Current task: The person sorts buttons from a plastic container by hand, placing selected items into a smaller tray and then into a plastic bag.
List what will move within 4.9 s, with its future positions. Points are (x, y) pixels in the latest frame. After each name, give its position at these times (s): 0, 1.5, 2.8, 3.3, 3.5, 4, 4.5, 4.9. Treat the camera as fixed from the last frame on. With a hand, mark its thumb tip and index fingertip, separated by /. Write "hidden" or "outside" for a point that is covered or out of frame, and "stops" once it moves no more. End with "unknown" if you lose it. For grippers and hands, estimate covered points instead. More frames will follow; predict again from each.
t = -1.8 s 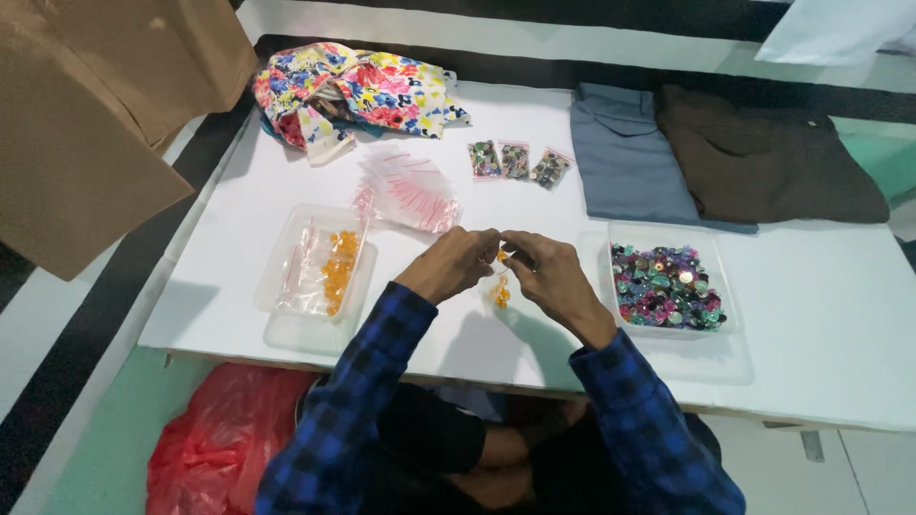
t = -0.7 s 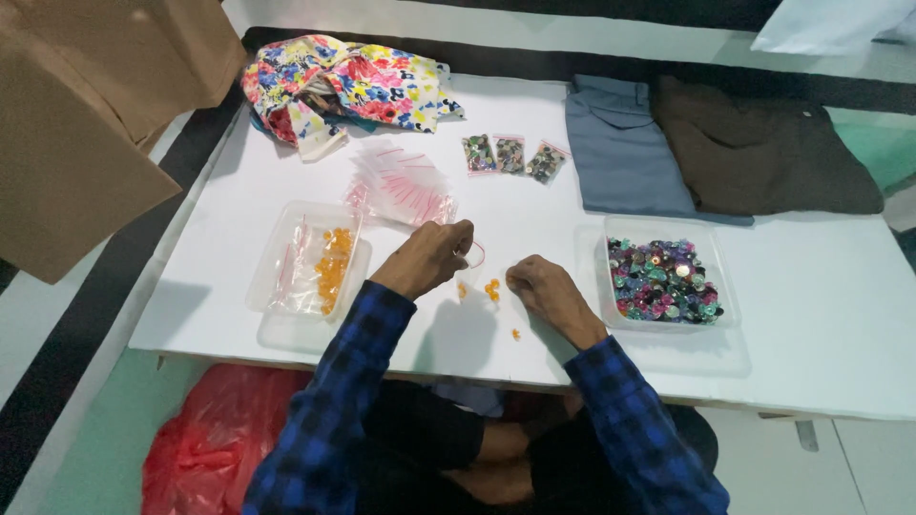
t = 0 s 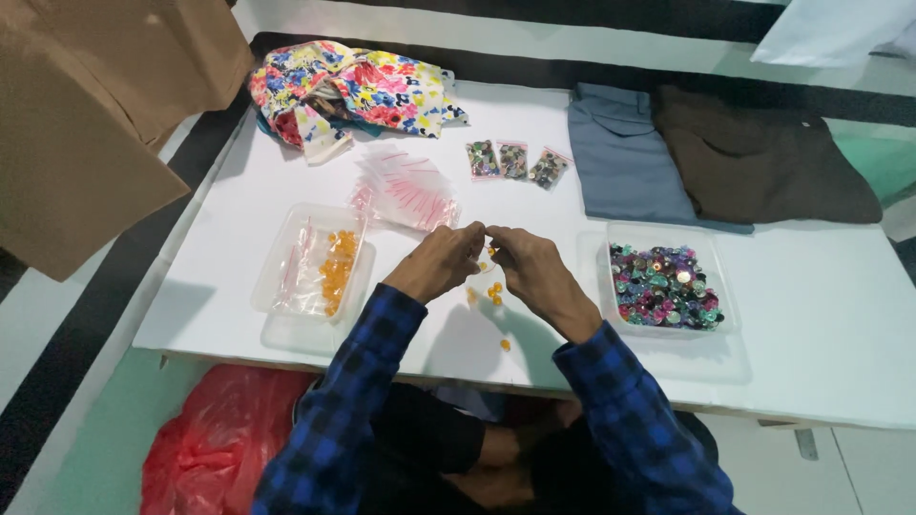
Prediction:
small clear zip bag: (477, 278) (477, 280) (483, 278) (486, 287) (483, 286) (493, 301) (483, 293) (380, 282)
bunch of orange buttons: (495, 293) (490, 251) (485, 291) (484, 300) (483, 305) (493, 317) (483, 313) (389, 286)
single orange button: (505, 343) (505, 343) (490, 257) hidden hidden hidden hidden hidden
left hand: (475, 269)/(475, 254) (473, 270)/(472, 258) (472, 275)/(473, 272) (486, 278)/(479, 272) (491, 277)/(479, 230) (499, 291)/(487, 278) (476, 277)/(475, 274) (349, 253)/(338, 256)
right hand: (495, 255)/(485, 236) (490, 259)/(487, 242) (495, 261)/(490, 246) (496, 281)/(502, 229) (503, 284)/(505, 227) (504, 277)/(503, 255) (495, 297)/(493, 282) (388, 262)/(388, 256)

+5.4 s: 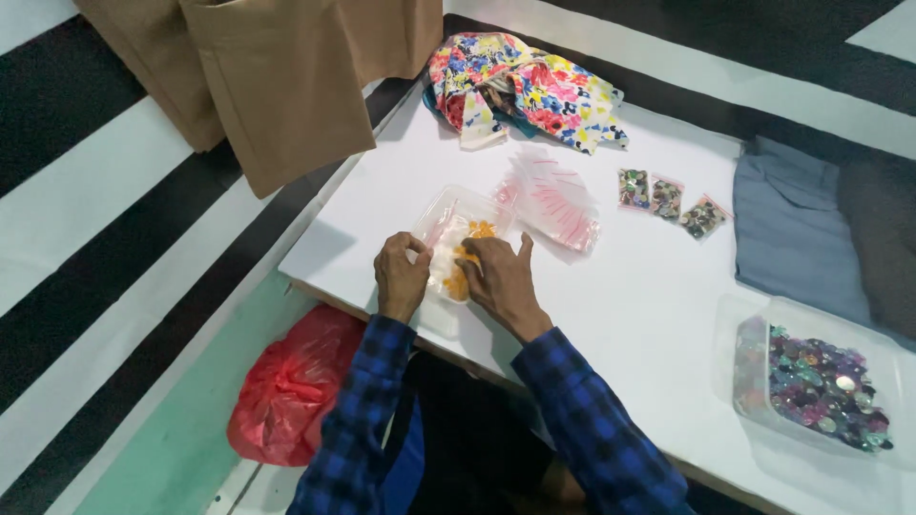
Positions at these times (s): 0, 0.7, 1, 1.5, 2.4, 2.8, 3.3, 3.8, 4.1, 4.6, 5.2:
left hand: (428, 253)/(423, 254) (425, 257)/(430, 253) (428, 257)/(432, 250) (441, 247)/(428, 243) (773, 348)/(785, 341) (781, 349)/(810, 341) (768, 352)/(807, 341) (774, 340)/(812, 322) (768, 320)/(789, 324) (753, 349)/(754, 350) (776, 342)/(778, 343)
right hand: (464, 261)/(464, 246) (454, 311)/(449, 283) (457, 311)/(450, 284) (452, 312)/(451, 280) (839, 348)/(825, 330) (825, 375)/(812, 359) (847, 367)/(820, 362) (766, 351)/(761, 331) (806, 377)/(813, 365) (834, 385)/(835, 387) (841, 371)/(826, 364)

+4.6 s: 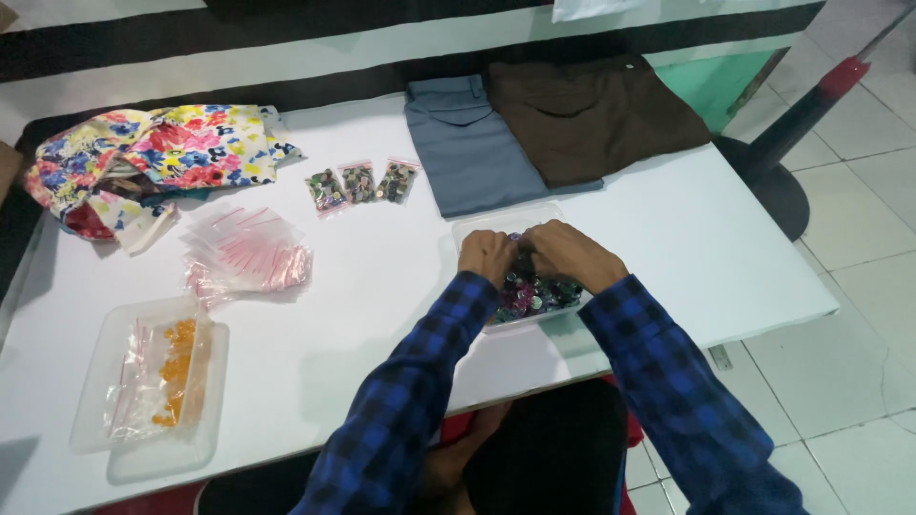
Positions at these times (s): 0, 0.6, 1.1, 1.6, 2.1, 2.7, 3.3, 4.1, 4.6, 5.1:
left hand: (497, 258)/(499, 257) (492, 248)/(494, 247) (493, 233)/(488, 230) (491, 233)/(497, 227) (493, 242)/(499, 234) (489, 237)/(498, 226) (475, 233)/(478, 241) (479, 245)/(486, 242) (486, 241)/(486, 233) (451, 242)/(447, 231)
right hand: (532, 259)/(538, 258) (542, 240)/(535, 239) (515, 236)/(503, 235) (530, 245)/(525, 241) (509, 243)/(509, 246) (507, 237)/(502, 233) (514, 254)/(505, 249) (515, 228)/(509, 228) (512, 233)/(507, 223) (451, 232)/(449, 218)

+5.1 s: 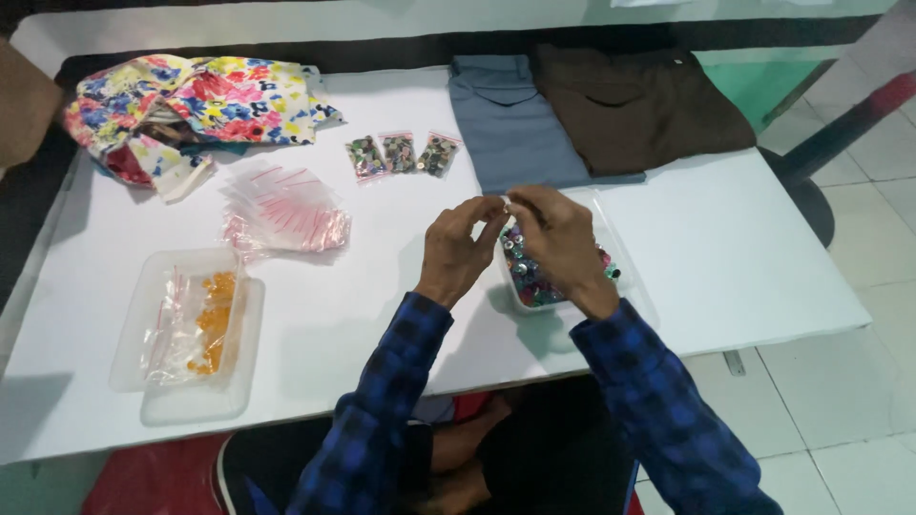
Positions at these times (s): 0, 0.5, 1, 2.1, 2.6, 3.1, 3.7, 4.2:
left hand: (504, 218)/(502, 206) (400, 277)/(394, 272) (407, 286)/(400, 273) (518, 272)/(501, 222) (515, 248)/(517, 232) (523, 256)/(531, 248) (525, 255)/(527, 260) (526, 260)/(543, 236)
right hand: (508, 207)/(507, 192) (407, 281)/(409, 272) (407, 288)/(404, 269) (573, 304)/(563, 295) (537, 280)/(530, 270) (577, 262)/(575, 249) (593, 237)/(580, 233) (579, 237)/(565, 232)

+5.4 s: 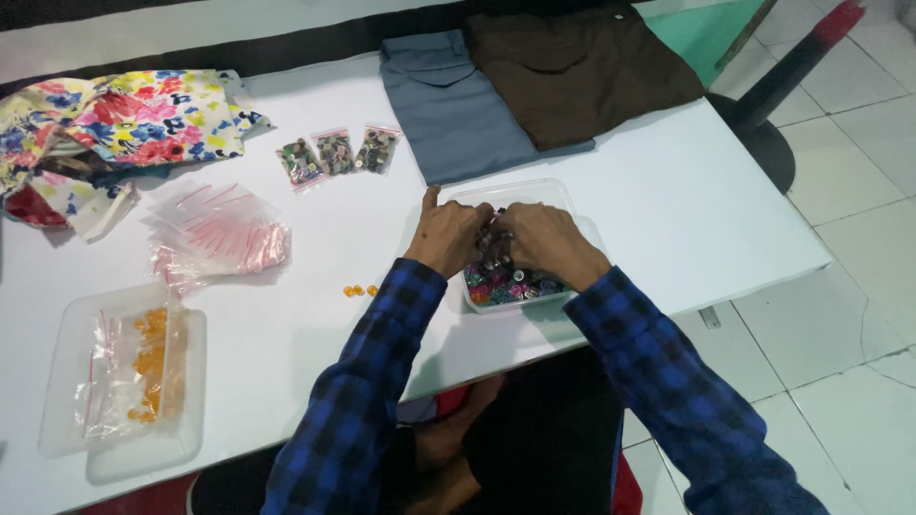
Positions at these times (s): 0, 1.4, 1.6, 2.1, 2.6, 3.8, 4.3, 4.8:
left hand: (473, 247)/(483, 218) (472, 236)/(481, 237) (494, 238)/(498, 215) (493, 210)/(493, 203) (479, 215)/(480, 207) (474, 219)/(473, 215) stops
right hand: (512, 241)/(500, 233) (512, 249)/(513, 244) (517, 229)/(509, 230) (501, 214)/(487, 214) (513, 211)/(517, 208) (513, 205)/(508, 218) (525, 214)/(517, 215) (507, 233)/(504, 226)

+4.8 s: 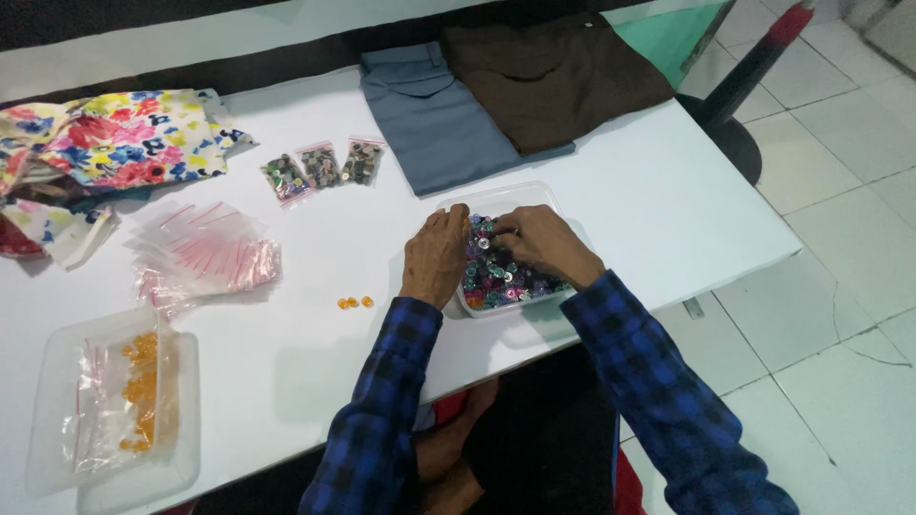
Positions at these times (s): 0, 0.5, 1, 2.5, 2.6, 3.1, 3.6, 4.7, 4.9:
few orange buttons: hidden hidden (420, 256) (368, 320) stops
left hand: (468, 227)/(464, 220) (474, 227)/(468, 218) (423, 261)/(413, 250) (361, 327)/(338, 302) (363, 327)/(346, 304) stops
right hand: (498, 239)/(493, 233) (503, 234)/(498, 218) (436, 251)/(436, 243) (367, 325)/(369, 295) (367, 326)/(369, 292) (370, 324)/(362, 283) (381, 331)/(377, 296) (376, 315)/(366, 290) (377, 318)/(369, 289)

